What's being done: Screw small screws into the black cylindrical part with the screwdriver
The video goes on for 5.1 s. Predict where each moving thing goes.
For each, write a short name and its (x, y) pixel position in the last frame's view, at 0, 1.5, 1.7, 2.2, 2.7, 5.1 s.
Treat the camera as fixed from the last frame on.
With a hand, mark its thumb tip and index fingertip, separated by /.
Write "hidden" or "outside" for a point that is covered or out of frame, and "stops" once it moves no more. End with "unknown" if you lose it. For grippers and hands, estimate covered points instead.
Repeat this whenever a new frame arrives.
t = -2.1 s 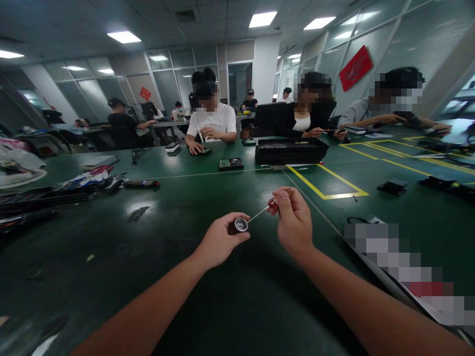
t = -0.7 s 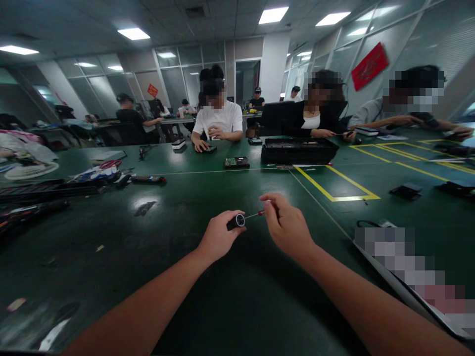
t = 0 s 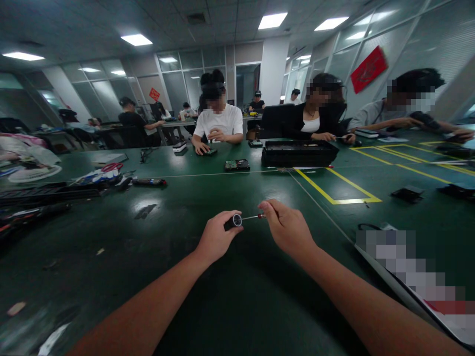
small red-handled screwdriver: (260, 216) (259, 214) (258, 213) (269, 208) (278, 193) (270, 196)
right hand: (263, 205)/(258, 211) (265, 204)/(259, 212) (264, 206)/(262, 201) (276, 195)/(271, 204) (285, 194)/(284, 191) (275, 198)/(272, 193)

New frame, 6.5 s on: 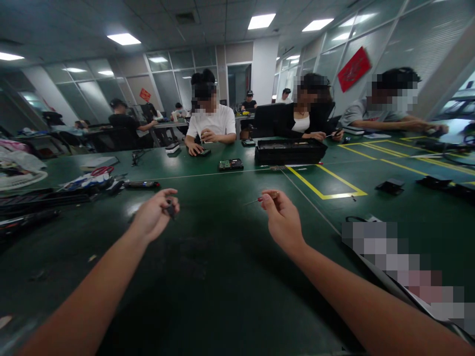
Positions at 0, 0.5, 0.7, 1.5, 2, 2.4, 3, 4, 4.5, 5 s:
small red-handled screwdriver: (260, 200) (259, 206) (256, 206) (255, 209) (254, 214) (252, 215) (252, 217) (252, 216) (249, 215) (261, 206)
black cylindrical part with silver rim: (170, 210) (231, 219) (231, 220) (230, 219) (230, 219) (231, 222) (231, 222) (229, 221) stops
left hand: (172, 207)/(176, 193) (238, 226)/(239, 214) (239, 227)/(241, 213) (237, 226)/(239, 212) (237, 226)/(239, 212) (238, 228)/(240, 214) (237, 228)/(241, 214) (236, 227)/(238, 213) (233, 224)/(235, 210) (234, 223)/(237, 210)
right hand: (264, 195)/(261, 196) (265, 199)/(261, 199) (261, 201)/(258, 202) (260, 202)/(258, 206) (263, 207)/(253, 205) (254, 209)/(248, 202) (254, 212)/(246, 202) (254, 209)/(247, 202) (252, 211)/(249, 204) (269, 192)/(265, 201)

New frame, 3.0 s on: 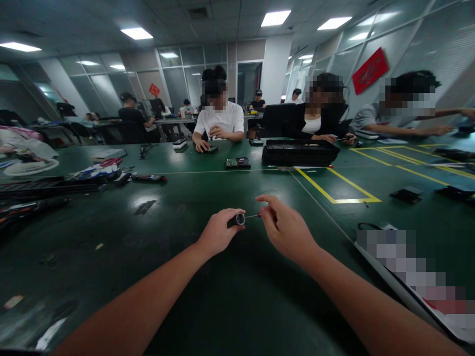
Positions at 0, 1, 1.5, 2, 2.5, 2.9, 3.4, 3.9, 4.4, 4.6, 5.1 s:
small red-handled screwdriver: (260, 216) (260, 215) (257, 213) (270, 205) (262, 206) (259, 211) (258, 214) (259, 206) (271, 197) stops
black cylindrical part with silver rim: (237, 220) (234, 218) (232, 215) (235, 215) (236, 218) (234, 216) (233, 217) (232, 215) (234, 213) (234, 214) (255, 239)
left hand: (243, 227)/(247, 212) (241, 225)/(245, 211) (239, 221)/(241, 208) (240, 221)/(243, 208) (242, 224)/(244, 209) (240, 223)/(243, 209) (239, 223)/(242, 209) (239, 220)/(241, 206) (240, 218)/(240, 203) (246, 217)/(243, 214) (262, 248)/(262, 241)
right hand: (262, 210)/(254, 200) (263, 208)/(255, 200) (260, 210)/(258, 203) (279, 192)/(274, 200) (265, 197)/(263, 206) (261, 206)/(257, 206) (262, 209)/(256, 195) (264, 197)/(263, 203) (275, 192)/(271, 194) stops

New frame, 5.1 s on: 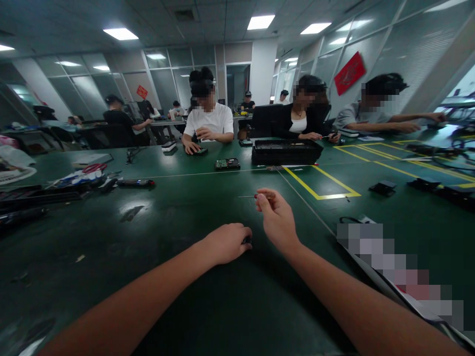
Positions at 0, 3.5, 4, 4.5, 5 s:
small red-handled screwdriver: (256, 196) (253, 200) (263, 203) (255, 209) (248, 212)
black cylindrical part with silver rim: hidden (51, 212) (212, 212) (224, 223) (223, 223)
left hand: (251, 248)/(251, 242) (62, 199)/(75, 193) (214, 214)/(222, 201) (232, 231)/(235, 216) (232, 229)/(234, 214)
right hand: (260, 194)/(256, 192) (253, 198)/(251, 196) (266, 191)/(261, 199) (261, 201)/(254, 203) (250, 204)/(248, 209)

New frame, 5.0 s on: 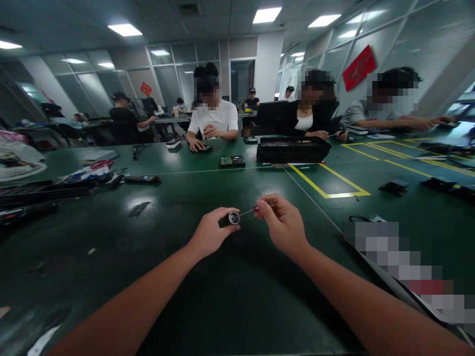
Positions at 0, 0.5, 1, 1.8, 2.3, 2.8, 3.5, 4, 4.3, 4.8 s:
small red-handled screwdriver: (256, 208) (257, 208) (255, 213) (254, 208) (262, 201) (255, 206) (251, 208) stops
black cylindrical part with silver rim: (230, 219) (233, 219) (234, 221) (228, 216) (231, 215) (231, 215) (226, 214) (223, 211) stops
left hand: (239, 225)/(241, 210) (241, 226)/(243, 211) (240, 228)/(243, 212) (236, 223)/(238, 207) (238, 222)/(240, 207) (239, 223)/(239, 207) (233, 219)/(235, 206) (229, 217)/(231, 203) stops
right hand: (259, 200)/(256, 204) (260, 202)/(257, 203) (259, 205)/(252, 204) (258, 202)/(255, 196) (269, 189)/(265, 196) (257, 198)/(258, 205) (254, 204)/(249, 201) (249, 208)/(247, 206) (250, 211)/(243, 203) (251, 210)/(246, 198)

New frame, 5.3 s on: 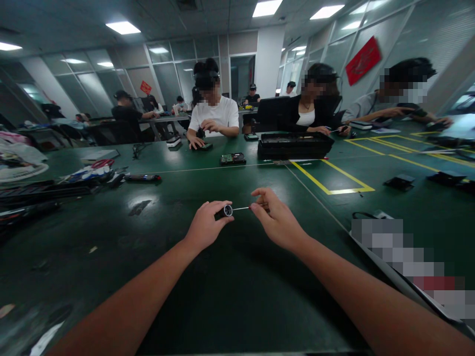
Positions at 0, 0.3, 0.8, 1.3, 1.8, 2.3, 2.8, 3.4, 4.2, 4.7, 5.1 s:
small red-handled screwdriver: (251, 208) (251, 207) (259, 200) (254, 202) (255, 204) (253, 205) (251, 208) (252, 208) (257, 202) stops
right hand: (253, 202)/(250, 197) (253, 202)/(251, 198) (265, 189)/(262, 196) (255, 193)/(257, 203) (255, 193)/(263, 211) (256, 200)/(250, 198) (253, 202)/(248, 198) (254, 200)/(252, 198) (261, 191)/(258, 199) stops

